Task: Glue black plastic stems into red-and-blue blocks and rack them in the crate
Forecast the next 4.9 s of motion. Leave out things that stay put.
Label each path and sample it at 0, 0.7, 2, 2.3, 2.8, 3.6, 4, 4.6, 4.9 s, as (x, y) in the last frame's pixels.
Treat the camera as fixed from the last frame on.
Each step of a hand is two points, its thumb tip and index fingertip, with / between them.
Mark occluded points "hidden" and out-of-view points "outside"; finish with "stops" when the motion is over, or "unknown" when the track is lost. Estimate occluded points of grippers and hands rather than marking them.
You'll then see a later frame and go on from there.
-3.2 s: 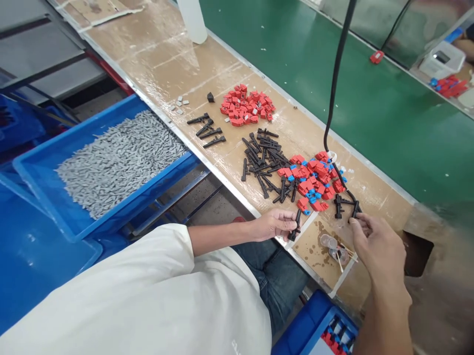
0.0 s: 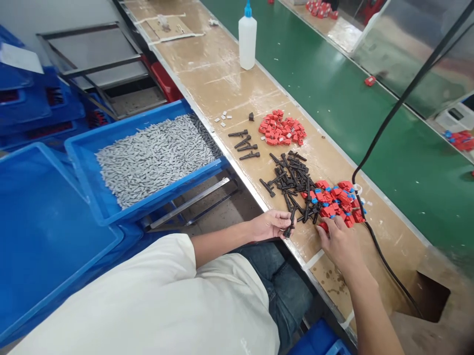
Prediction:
black plastic stem: (290, 223) (296, 233) (311, 259) (316, 262) (326, 264) (317, 260) (321, 265) (313, 266) (312, 265)
red-and-blue block: (323, 225) (326, 263) (314, 280) (317, 282) (324, 283) (320, 286) (322, 293) (312, 290) (311, 288)
left hand: (292, 223)/(293, 226) (299, 235)/(298, 234) (325, 268)/(306, 261) (332, 274)/(309, 261) (341, 279)/(316, 262) (325, 275)/(316, 269) (316, 284)/(318, 286) (313, 280)/(312, 288) (309, 278)/(306, 284)
right hand: (320, 225)/(319, 221) (331, 265)/(328, 261) (315, 285)/(319, 273) (313, 289)/(324, 275) (316, 290)/(333, 279) (314, 292)/(314, 273) (305, 282)/(327, 277) (293, 278)/(313, 280) (296, 276)/(315, 282)

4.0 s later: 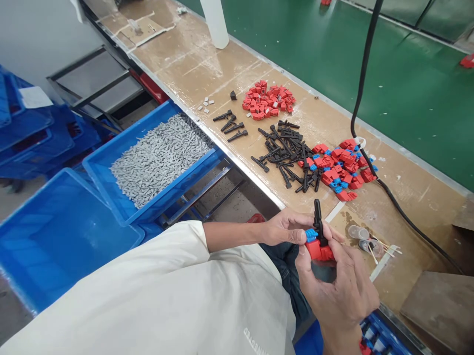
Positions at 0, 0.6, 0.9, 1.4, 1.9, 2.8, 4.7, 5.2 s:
black plastic stem: (318, 222) (310, 225) (309, 225) (317, 234) (332, 272) outside hidden hidden
red-and-blue block: (318, 248) (307, 248) (306, 246) (329, 257) (333, 301) outside hidden hidden
black plastic stem: hidden hidden hidden hidden hidden hidden (314, 180) (318, 219)
left hand: (307, 237)/(321, 246) (303, 234)/(312, 248) (299, 233)/(307, 246) (312, 235)/(318, 254) unknown
right hand: (304, 244)/(325, 233) (293, 243)/(312, 240) (295, 239)/(313, 240) (331, 251)/(311, 249) (348, 313)/(323, 293) outside unknown

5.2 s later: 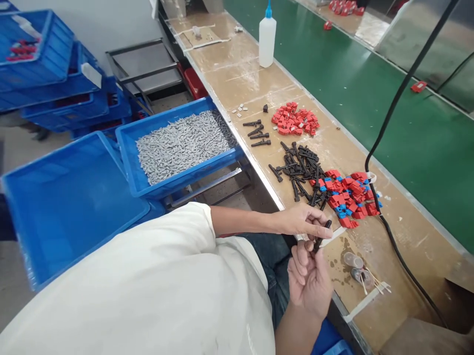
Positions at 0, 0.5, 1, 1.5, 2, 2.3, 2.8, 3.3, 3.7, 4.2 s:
black plastic stem: (321, 237) (320, 244) (319, 251) (331, 261) (334, 258) (337, 260) (339, 264) (344, 265) (349, 271) (346, 272)
wooden cotton swab: (363, 284) (363, 286) (364, 288) (364, 290) (375, 289) (385, 299) (375, 295) (390, 304) (373, 313) (364, 307)
left hand: (336, 239)/(328, 237) (324, 246)/(321, 247) (331, 255)/(326, 259) (344, 265)/(332, 266) (344, 260)/(335, 263) (346, 262)/(337, 265) (349, 267)/(341, 268) (356, 268)/(349, 270) (359, 273)/(354, 275) (359, 280)/(352, 281)
right hand: (319, 247)/(310, 250) (289, 210)/(274, 210) (386, 354)/(390, 353) (361, 293)/(363, 289) (378, 294)/(372, 287) (389, 305)/(380, 295) (390, 297)/(383, 300) (407, 318)/(400, 315) (385, 320)/(379, 315) (371, 312)/(369, 304)

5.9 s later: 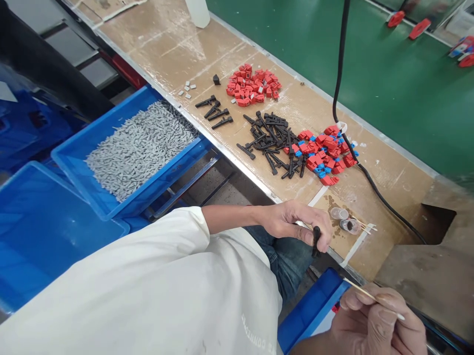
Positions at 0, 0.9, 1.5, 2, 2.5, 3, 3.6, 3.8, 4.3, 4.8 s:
black plastic stem: (315, 241) (323, 224) (321, 226) (316, 222) (317, 226) (314, 227) (315, 226) stops
wooden cotton swab: (374, 299) (350, 268) (341, 259) (317, 254) (323, 262) (329, 253) (320, 261) (321, 259) (338, 262) (326, 262)
left hand: (328, 241)/(319, 251) (329, 227)/(333, 228) (329, 229)/(331, 230) (326, 223)/(325, 226) (325, 228)/(324, 230) (325, 232)/(317, 234) (320, 226)/(320, 230) (325, 228)/(319, 230) (316, 224)/(321, 226) (312, 224)/(319, 226)
right hand: (375, 296)/(375, 295) (358, 273)/(355, 269) (347, 263)/(345, 255) (318, 260)/(312, 259) (329, 264)/(322, 263) (328, 256)/(334, 253) (322, 259)/(320, 261) (320, 255)/(322, 256) (342, 262)/(341, 262) (331, 263)/(331, 263)

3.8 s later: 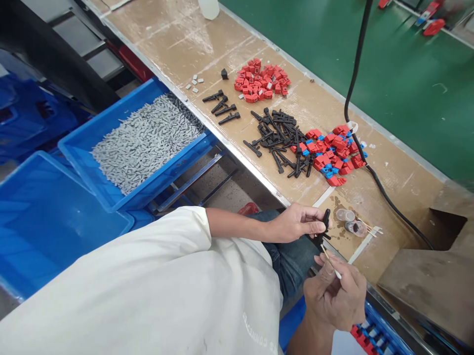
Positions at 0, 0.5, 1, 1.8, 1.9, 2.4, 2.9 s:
black plastic stem: (324, 226) (322, 226) (320, 226) (312, 231) (311, 229) (305, 239) (304, 245)
wooden cotton swab: (331, 262) (348, 266) (337, 267) (369, 237) stops
left hand: (334, 231)/(327, 232) (325, 226)/(329, 228) (322, 226)/(327, 228) (312, 229)/(311, 233) (312, 227)/(311, 233) (302, 236)/(302, 245) (305, 252)/(303, 255)
right hand: (328, 258)/(330, 259) (350, 266)/(348, 266) (339, 267)/(339, 267) (365, 235)/(369, 234) (364, 235)/(379, 234) (314, 269)/(322, 276) (296, 272)/(301, 281)

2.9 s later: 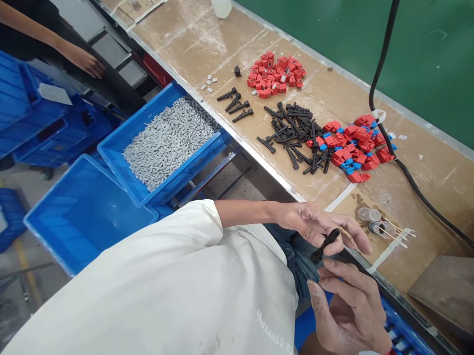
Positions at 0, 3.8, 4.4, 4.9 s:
black plastic stem: (325, 246) (352, 249) (353, 280) (345, 287)
left hand: (328, 253)/(324, 256) (359, 254)/(350, 255) (362, 292)/(346, 291) (360, 308)/(339, 298)
right hand: (315, 274)/(321, 285) outside/(354, 333) outside/(319, 336) (356, 285)/(347, 290)

